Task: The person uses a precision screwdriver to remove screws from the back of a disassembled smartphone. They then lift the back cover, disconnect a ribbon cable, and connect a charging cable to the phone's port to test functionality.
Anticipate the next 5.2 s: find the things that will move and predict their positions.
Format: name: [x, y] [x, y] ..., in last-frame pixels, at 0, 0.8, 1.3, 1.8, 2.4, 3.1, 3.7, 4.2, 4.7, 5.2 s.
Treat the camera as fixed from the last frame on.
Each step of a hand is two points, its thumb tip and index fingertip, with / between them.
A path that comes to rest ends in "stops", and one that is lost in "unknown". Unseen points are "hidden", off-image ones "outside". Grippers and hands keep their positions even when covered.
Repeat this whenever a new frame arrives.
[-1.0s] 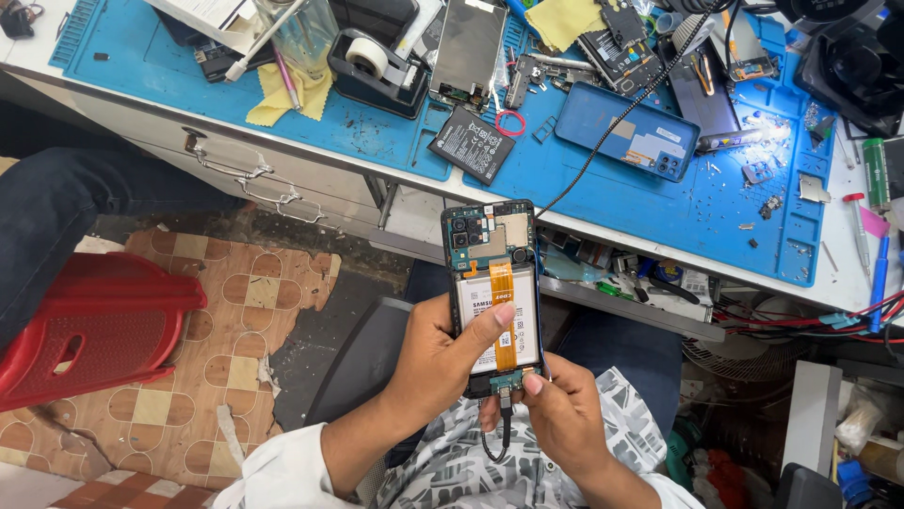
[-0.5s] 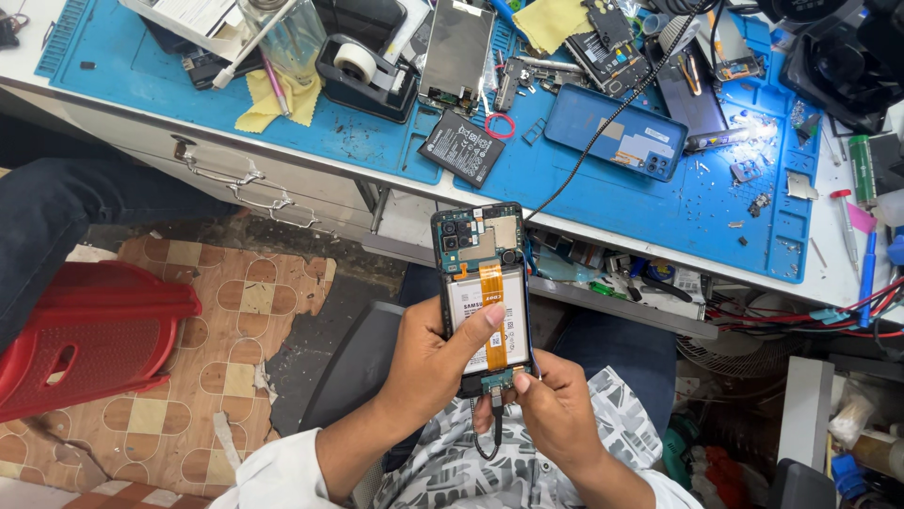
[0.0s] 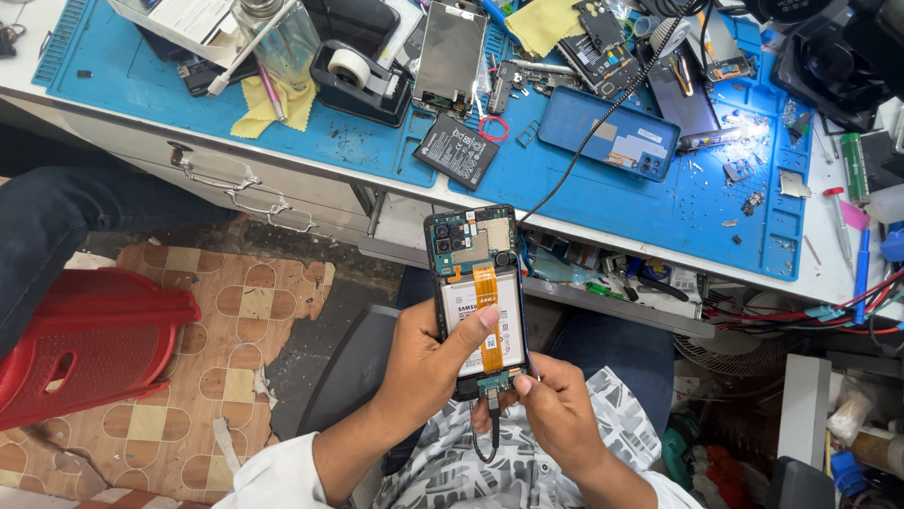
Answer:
opened smartphone with exposed battery: [477, 301] [476, 297] [468, 287] [447, 267] [444, 265] [497, 349] [494, 350] [459, 301] [459, 286] [456, 285]
black charging cable: [493, 427] [492, 418] [493, 372] hidden hidden [502, 440] [489, 435] hidden hidden hidden
left hand: [488, 315]/[503, 320] [485, 310]/[500, 313] [458, 277]/[475, 270] [441, 249]/[453, 243] [443, 248]/[453, 239] [492, 330]/[483, 309] [497, 340]/[482, 315] [459, 303]/[452, 276] [465, 280]/[452, 258] [469, 276]/[451, 253]
right hand: [521, 375]/[485, 375] [515, 369]/[485, 372] [502, 340]/[479, 332] [471, 310]/[458, 294] [477, 321]/[473, 283] [511, 329]/[504, 311] [503, 337]/[500, 306] [470, 309]/[467, 282] [469, 298]/[460, 270] [470, 294]/[463, 269]

